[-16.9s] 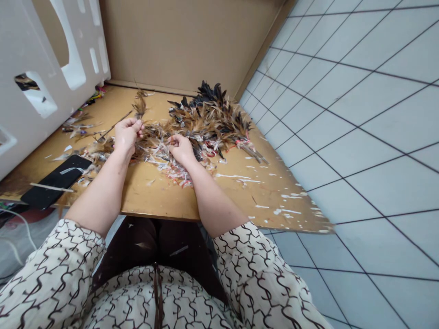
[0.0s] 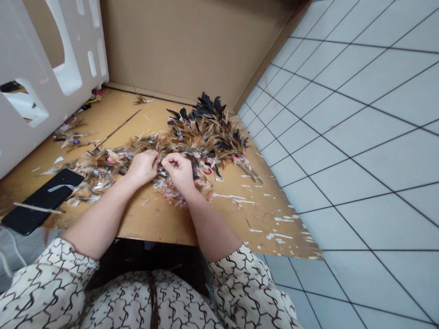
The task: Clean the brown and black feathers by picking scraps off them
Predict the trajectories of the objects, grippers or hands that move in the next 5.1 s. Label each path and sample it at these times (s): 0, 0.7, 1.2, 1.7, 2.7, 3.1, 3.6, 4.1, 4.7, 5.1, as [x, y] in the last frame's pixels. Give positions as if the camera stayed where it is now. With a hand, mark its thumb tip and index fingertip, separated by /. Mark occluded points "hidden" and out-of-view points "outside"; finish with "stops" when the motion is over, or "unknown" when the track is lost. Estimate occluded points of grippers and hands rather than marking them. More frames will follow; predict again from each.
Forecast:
left hand: [155, 161]/[159, 164] [164, 161]/[165, 164] [160, 162]/[163, 166] [159, 161]/[158, 163] [162, 161]/[165, 160] [161, 162]/[160, 166] [166, 167]/[162, 168] [163, 169]/[163, 159] [161, 171]/[166, 164] [169, 165]/[164, 163]
right hand: [162, 161]/[163, 164] [171, 154]/[174, 156] [167, 158]/[170, 160] [161, 164]/[163, 163] [161, 165]/[164, 164] [162, 163]/[167, 163] [164, 165]/[168, 163] [161, 165]/[165, 163] [168, 165]/[164, 169] [167, 161]/[165, 166]

